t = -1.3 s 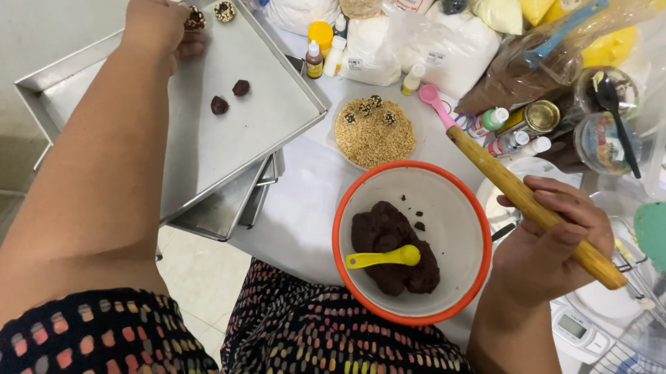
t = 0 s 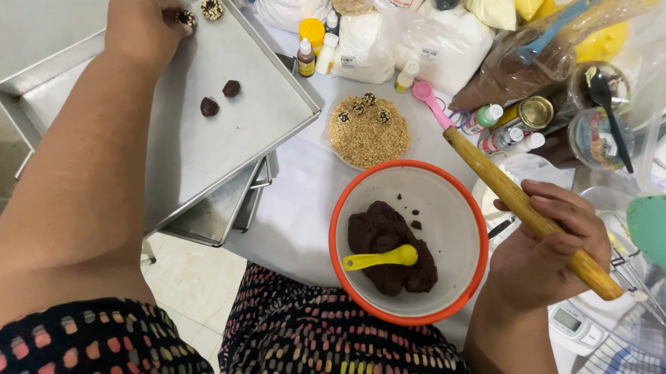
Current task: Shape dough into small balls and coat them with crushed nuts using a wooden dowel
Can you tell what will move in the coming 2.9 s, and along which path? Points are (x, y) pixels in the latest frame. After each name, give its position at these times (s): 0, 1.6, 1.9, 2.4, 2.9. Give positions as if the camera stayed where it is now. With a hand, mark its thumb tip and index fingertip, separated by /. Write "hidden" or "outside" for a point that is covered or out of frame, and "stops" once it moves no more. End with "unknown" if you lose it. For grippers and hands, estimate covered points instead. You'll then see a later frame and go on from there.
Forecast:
wooden dowel: (533, 213) (582, 228) (585, 241) (594, 246) (608, 235)
left hand: (181, 29)/(189, 16) (277, 45)/(295, 23) (338, 143)/(355, 128) (340, 123)/(351, 123) (366, 102)/(371, 83)
right hand: (573, 240)/(545, 212) (645, 260)/(602, 222) (650, 272)/(602, 231) (661, 274)/(604, 232) outside/(613, 216)

